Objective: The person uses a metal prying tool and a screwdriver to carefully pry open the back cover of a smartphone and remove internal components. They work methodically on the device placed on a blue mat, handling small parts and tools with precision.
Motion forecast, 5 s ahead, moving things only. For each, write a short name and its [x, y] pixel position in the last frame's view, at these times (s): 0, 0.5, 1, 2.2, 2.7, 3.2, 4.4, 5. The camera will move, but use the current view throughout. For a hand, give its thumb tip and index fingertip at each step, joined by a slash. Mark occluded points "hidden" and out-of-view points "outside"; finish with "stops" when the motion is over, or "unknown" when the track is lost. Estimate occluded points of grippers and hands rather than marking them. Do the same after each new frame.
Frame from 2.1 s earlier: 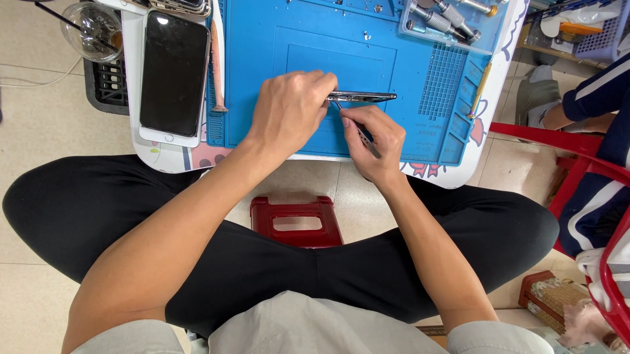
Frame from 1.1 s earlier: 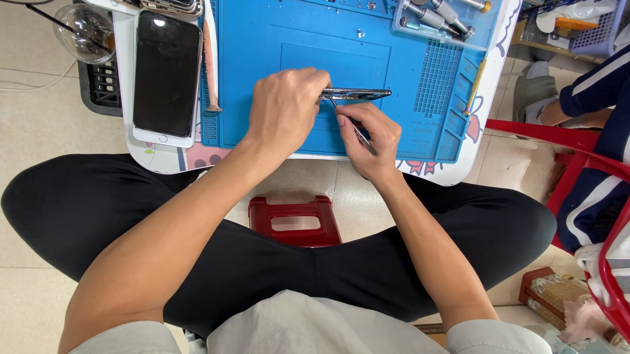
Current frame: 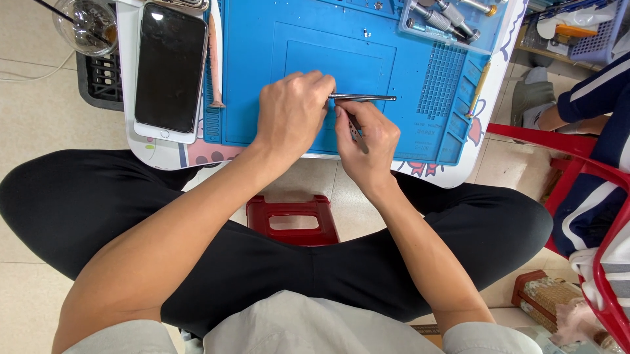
curved metal tweezers: [354, 129] [373, 143] [453, 108] [418, 90] [412, 95] [430, 88] [403, 108] [402, 122]
left hand: [316, 100]/[326, 98] [313, 97]/[322, 101] [310, 95]/[326, 94] [358, 112]/[348, 89] [356, 87]/[362, 82] [355, 88]/[361, 85] [355, 84]/[360, 79] [353, 80]/[356, 74]
right hand: [344, 106]/[335, 105] [360, 119]/[353, 115] [430, 97]/[435, 84] [404, 77]/[403, 81] [396, 84]/[387, 93] [408, 77]/[398, 85] [375, 94]/[379, 92] [384, 111]/[379, 115]

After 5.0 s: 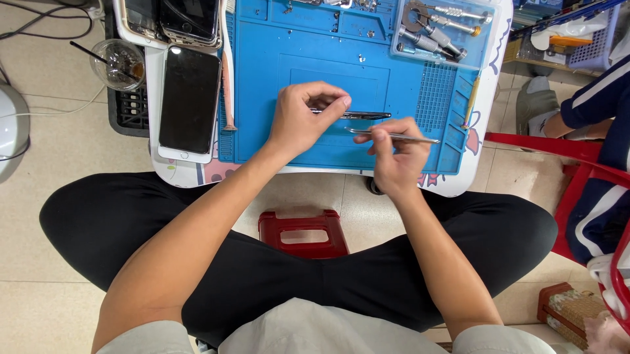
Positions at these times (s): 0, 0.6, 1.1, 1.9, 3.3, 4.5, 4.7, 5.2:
dark opened smartphone: [350, 115] [349, 113] [349, 112] [349, 111] [348, 111] [348, 112] [346, 118] [331, 145]
curved metal tweezers: [394, 136] [367, 131] [365, 129] [367, 128] [367, 127] [372, 132] [404, 150] [372, 120]
left hand: [348, 100]/[350, 95] [345, 98]/[348, 95] [345, 97]/[346, 95] [345, 95]/[346, 100] [346, 94]/[346, 100] [347, 93]/[345, 99] [344, 98]/[346, 101] [328, 126]/[336, 117]
right hand: [377, 126]/[373, 131] [349, 119]/[347, 125] [349, 118]/[347, 124] [351, 119]/[350, 124] [349, 119]/[349, 123] [356, 121]/[356, 127] [392, 138]/[387, 146] [354, 112]/[357, 113]

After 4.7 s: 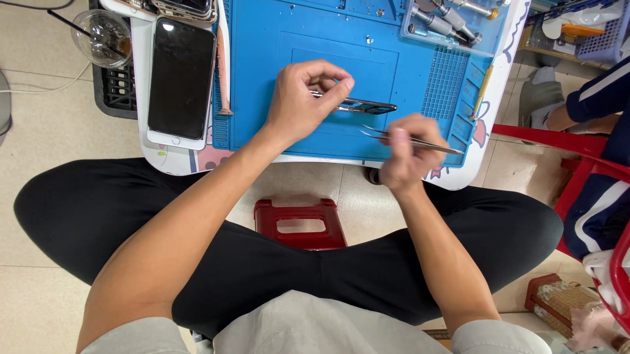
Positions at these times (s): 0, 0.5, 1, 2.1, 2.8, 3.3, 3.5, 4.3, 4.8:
dark opened smartphone: [352, 104] [335, 133] [336, 134] [363, 112] [363, 111] [363, 110] [362, 110] [362, 105] [363, 104]
curved metal tweezers: [413, 141] [379, 107] [377, 108] [419, 92] [425, 114] [409, 121] [408, 121] [391, 136] [379, 122]
left hand: [351, 83]/[353, 86] [333, 113]/[342, 103] [332, 113]/[341, 105] [367, 100]/[369, 87] [366, 97]/[369, 89] [368, 95]/[368, 88] [367, 96]/[368, 89] [361, 85]/[366, 77] [361, 81]/[364, 75]
right hand: [402, 128]/[395, 136] [360, 98]/[363, 99] [356, 97]/[358, 102] [399, 83]/[394, 90] [395, 101]/[401, 99] [384, 108]/[388, 108] [384, 108]/[387, 108] [366, 125]/[367, 125] [362, 110]/[362, 115]

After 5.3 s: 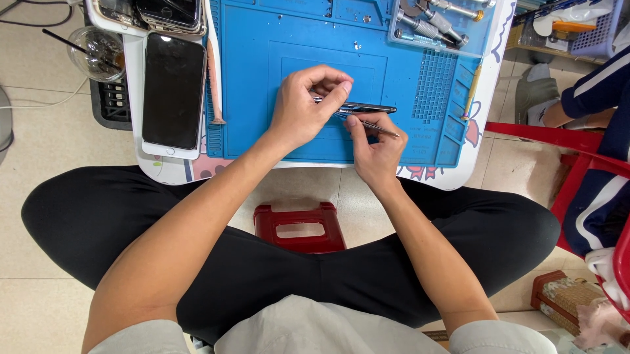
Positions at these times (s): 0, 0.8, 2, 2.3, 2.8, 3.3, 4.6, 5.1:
dark opened smartphone: [352, 107] [344, 133] [346, 131] [349, 111] [347, 97] [348, 96] [349, 94] [353, 96]
curved metal tweezers: [369, 125] [435, 112] [400, 119] [455, 109] [374, 119] [370, 109] [453, 85] [417, 119]
left hand: [350, 85]/[352, 80] [341, 117]/[350, 110] [343, 113]/[351, 108] [342, 93]/[348, 85] [335, 78]/[346, 79] [333, 77]/[345, 83] [335, 77]/[346, 80] [337, 79]/[350, 79]
right hand: [351, 114]/[352, 117] [416, 99]/[415, 106] [384, 110]/[384, 113] [439, 98]/[432, 104] [360, 109]/[358, 115] [356, 100]/[353, 111] [453, 104]/[447, 93] [416, 119]/[417, 113]

